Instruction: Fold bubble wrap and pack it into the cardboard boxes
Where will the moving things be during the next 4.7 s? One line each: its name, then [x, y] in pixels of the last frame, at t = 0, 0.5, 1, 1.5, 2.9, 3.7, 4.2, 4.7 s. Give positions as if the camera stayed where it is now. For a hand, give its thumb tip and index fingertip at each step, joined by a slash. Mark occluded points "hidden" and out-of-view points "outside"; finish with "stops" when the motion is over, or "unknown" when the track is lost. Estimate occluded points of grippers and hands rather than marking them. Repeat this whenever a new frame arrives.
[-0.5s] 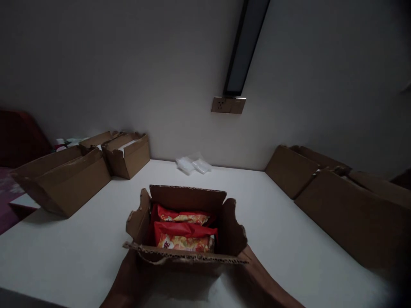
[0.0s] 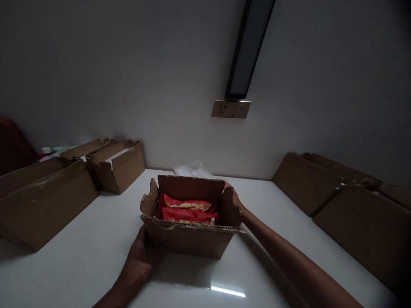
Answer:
bubble wrap sheet: [200, 170] [223, 161] [259, 266] outside outside [192, 199] [182, 218] [181, 222]

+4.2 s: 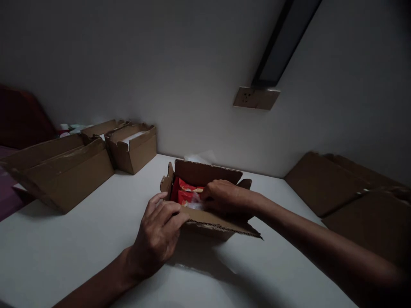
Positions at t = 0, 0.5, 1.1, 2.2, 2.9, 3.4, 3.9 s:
cardboard box with red snack packets: [205, 205] [206, 205] [204, 200] [90, 182] [86, 183] stops
cardboard box with white printed packet: [376, 227] [376, 227] [376, 227] [376, 227] [376, 227] outside [284, 259]
bubble wrap sheet: [196, 202] [193, 205] [92, 169] stops
left hand: [176, 218]/[189, 217] [179, 214]/[192, 211] [178, 212]/[175, 197] [90, 231]/[74, 210] unknown
right hand: [207, 204]/[209, 209] [207, 205]/[206, 212] [238, 228]/[234, 216] [116, 195]/[123, 179] [153, 260]/[154, 247] outside outside/[330, 299]

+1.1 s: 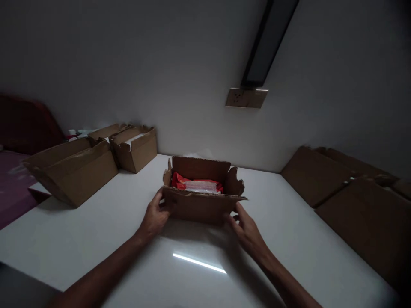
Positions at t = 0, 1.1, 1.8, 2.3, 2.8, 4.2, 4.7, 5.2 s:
cardboard box with red snack packets: [200, 192] [100, 178] [96, 178] stops
cardboard box with white printed packet: [372, 227] [372, 227] [372, 227] outside [277, 244] hidden [244, 199] [243, 203]
bubble wrap sheet: hidden [195, 162] [195, 162] [195, 162] [195, 162] [198, 164] [174, 179] [161, 237]
left hand: [177, 202]/[175, 190] [100, 220]/[87, 202] unknown
right hand: [230, 215]/[228, 206] [122, 191]/[128, 176] [155, 245]/[156, 234] [405, 209]/outside [316, 265]/[298, 262] unknown

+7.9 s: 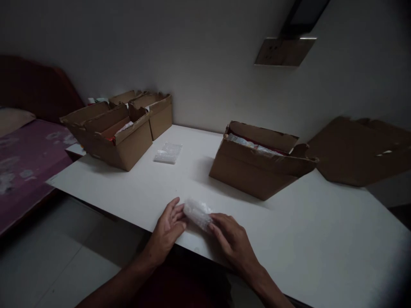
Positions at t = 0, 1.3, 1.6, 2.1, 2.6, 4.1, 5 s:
cardboard box with white printed packet: [258, 161] [265, 158] [268, 157] [269, 157] [271, 163] [182, 119] [173, 120]
bubble wrap sheet: [198, 215] [247, 163] [250, 163] [174, 109] stops
bubble wrap sheet: [168, 153] [168, 153] [168, 153] [168, 153] [168, 153] [168, 153] [158, 158]
left hand: [185, 219]/[179, 198] [231, 165]/[245, 164] [235, 158]/[248, 155] [226, 152]/[229, 131] [238, 170]/[233, 153] [187, 155]/[179, 142] [180, 158]/[180, 150]
right hand: [211, 223]/[204, 219] [261, 159]/[260, 161] [262, 155]/[258, 158] [336, 137]/[329, 139] [287, 187]/[288, 185] [190, 132]/[197, 125] [187, 156]/[187, 150]

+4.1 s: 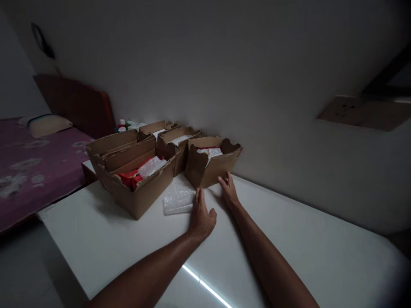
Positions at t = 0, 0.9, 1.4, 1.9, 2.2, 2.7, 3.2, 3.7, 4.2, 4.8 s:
cardboard box with white printed packet: [212, 161] [199, 159] stops
bubble wrap sheet: [179, 202] [172, 205] [229, 234] [239, 237] [221, 226] [195, 276] outside outside hidden outside
left hand: [212, 211]/[203, 188] [203, 215]/[204, 201] [243, 265]/[256, 265] [256, 268]/[266, 264] [233, 246]/[230, 237] [197, 297]/[191, 275] outside unknown
right hand: [218, 177]/[225, 168] [211, 209]/[211, 199] outside outside unknown

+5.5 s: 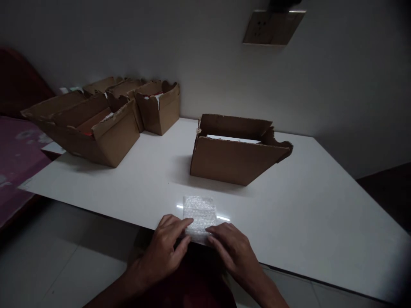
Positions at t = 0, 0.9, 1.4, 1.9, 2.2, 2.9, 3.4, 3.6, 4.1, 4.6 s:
cardboard box with white carton: [234, 151] [234, 151] [241, 150] [241, 156] [240, 151] [238, 151] [236, 154] [237, 156] [216, 151] [164, 150]
bubble wrap sheet: [199, 219] [202, 221] [242, 211] [245, 160] [248, 126] [236, 132] [241, 135] stops
left hand: [188, 237]/[197, 220] [192, 221]/[188, 197] [205, 150]/[218, 132] [207, 169]/[221, 165] [209, 155]/[221, 150] [212, 151]/[205, 125] [208, 159]/[203, 140] [211, 161]/[207, 144] [182, 170]/[175, 149] [146, 182]/[131, 162]
right hand: [213, 234]/[206, 229] [208, 229]/[205, 211] [252, 217]/[248, 210] unknown

